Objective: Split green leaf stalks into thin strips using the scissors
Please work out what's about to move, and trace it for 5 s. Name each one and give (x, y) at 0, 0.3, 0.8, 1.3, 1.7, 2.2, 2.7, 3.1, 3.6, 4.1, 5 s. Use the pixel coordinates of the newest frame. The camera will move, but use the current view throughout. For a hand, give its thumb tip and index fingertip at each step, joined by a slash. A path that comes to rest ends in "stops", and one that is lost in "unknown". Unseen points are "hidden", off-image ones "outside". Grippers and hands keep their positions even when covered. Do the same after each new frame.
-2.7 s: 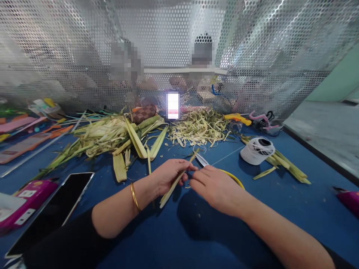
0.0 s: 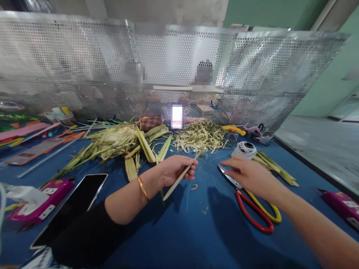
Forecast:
green leaf stalk: (182, 177) (185, 179) (188, 179) (188, 181) (187, 179) (188, 180) (187, 179) (198, 168) (204, 178) (198, 158) (195, 157)
thin white thread: (188, 191) (191, 187) (204, 168) (199, 171) (193, 186) (201, 171) (209, 161) (210, 160) (210, 166) (199, 172) (196, 168)
left hand: (196, 163)/(197, 166) (198, 167)/(200, 169) (199, 168)/(200, 170) (200, 168)/(201, 171) (198, 167)/(200, 169) (198, 167)/(201, 169) (200, 169)/(202, 172) (198, 170)/(201, 177) (202, 180)/(203, 188) (194, 161)/(195, 167) (191, 159)/(194, 166)
right hand: (224, 173)/(218, 169) (196, 171)/(193, 170) (202, 170)/(208, 172) (199, 171)/(201, 173) (209, 165)/(205, 160) (200, 170)/(203, 175) (213, 157)/(214, 161) (219, 152)/(218, 156) (220, 152)/(219, 156) (208, 191)/(210, 199) (202, 176)/(202, 183)

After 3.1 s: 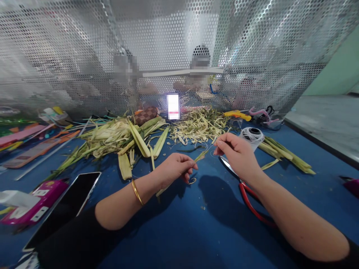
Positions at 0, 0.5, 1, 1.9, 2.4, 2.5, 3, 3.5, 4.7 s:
green leaf stalk: (194, 161) (201, 172) (194, 150) (190, 149) (193, 160) (199, 174) (192, 158) (192, 150) (174, 200)
thin white thread: (208, 151) (207, 158) (194, 166) (191, 161) (194, 161) (202, 170) (197, 164) (192, 159) (194, 164)
left hand: (194, 163)/(198, 170) (198, 174)/(200, 183) (188, 153)/(191, 161) (185, 151)/(189, 159) (188, 163)/(190, 168) (193, 173)/(195, 180) (186, 162)/(189, 167) (188, 154)/(190, 161) (190, 169)/(190, 176)
right hand: (217, 141)/(216, 147) (218, 141)/(217, 147) (205, 187)/(207, 196) (196, 171)/(196, 179) (200, 170)/(201, 179) (205, 158)/(209, 168) (194, 172)/(197, 182) (197, 164)/(198, 173) (200, 163)/(198, 169)

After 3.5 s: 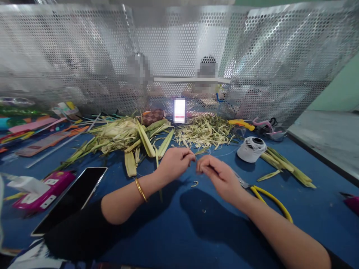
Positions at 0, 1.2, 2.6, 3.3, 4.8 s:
green leaf stalk: (197, 153) (177, 200) (189, 213) (183, 215) (184, 207)
left hand: (193, 156)/(194, 164) (194, 172)/(193, 179) (188, 178)/(187, 182) (194, 185)/(193, 186) (193, 181)/(191, 182)
right hand: (202, 166)/(203, 175) (205, 167)/(201, 172) (196, 183)/(195, 190) (197, 183)/(198, 188) (197, 179)/(194, 183)

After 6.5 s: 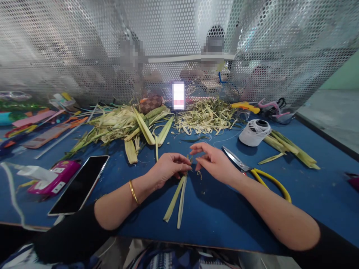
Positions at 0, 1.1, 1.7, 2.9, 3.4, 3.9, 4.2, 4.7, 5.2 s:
green leaf stalk: (182, 188) (176, 185) (179, 182) (181, 183) (179, 186) (177, 189) (179, 191) stops
left hand: (193, 168)/(190, 166) (186, 162)/(189, 162) (188, 160)/(190, 162) (188, 154)/(184, 159) (188, 162)/(187, 164) (190, 165)/(187, 170) stops
right hand: (197, 161)/(189, 152) (195, 164)/(187, 157) (193, 161)/(190, 163) (191, 162)/(193, 167) (190, 164)/(193, 170) (193, 162)/(192, 166) (193, 162)/(192, 167) (192, 161)/(194, 167) (193, 156)/(192, 159)

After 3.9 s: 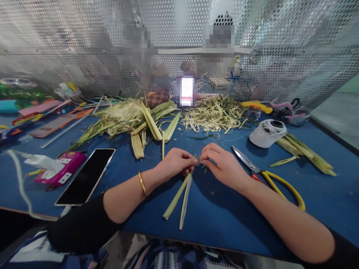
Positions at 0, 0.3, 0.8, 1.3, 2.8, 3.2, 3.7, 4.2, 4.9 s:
green leaf stalk: (186, 187) (187, 189) (188, 189) (188, 189) (189, 183) (191, 181) (193, 181) (189, 173) (193, 169)
left hand: (199, 163)/(196, 168) (198, 163)/(196, 166) (199, 165)/(199, 169) (200, 163)/(197, 167) (200, 160)/(194, 160) (201, 161)/(195, 160) stops
right hand: (203, 160)/(202, 165) (203, 160)/(201, 165) (201, 159)/(204, 165) (203, 154)/(201, 157) (198, 170)/(200, 174) (207, 151)/(208, 148) (201, 161)/(203, 160) (203, 161)/(205, 160) (200, 161)/(198, 158)

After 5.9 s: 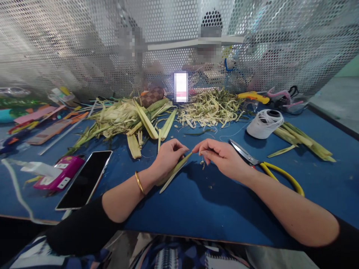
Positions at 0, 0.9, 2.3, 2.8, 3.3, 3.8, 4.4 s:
green leaf stalk: (177, 169) (182, 178) (179, 157) (182, 145) (192, 114) (188, 104) (191, 109)
red and yellow scissors: (260, 164) (260, 164) (260, 164) (256, 168) (284, 163) (224, 127) (228, 127)
left hand: (189, 149)/(185, 152) (192, 148)/(187, 151) (198, 148)/(190, 156) (195, 146)/(189, 152) (203, 112)/(196, 120) (192, 105)/(191, 111) (196, 110)/(194, 117)
right hand: (202, 152)/(204, 158) (197, 152)/(199, 159) (195, 157)/(195, 161) (256, 178)/(251, 171) (270, 169)/(260, 151) (229, 110)/(207, 130) (231, 114)/(208, 133)

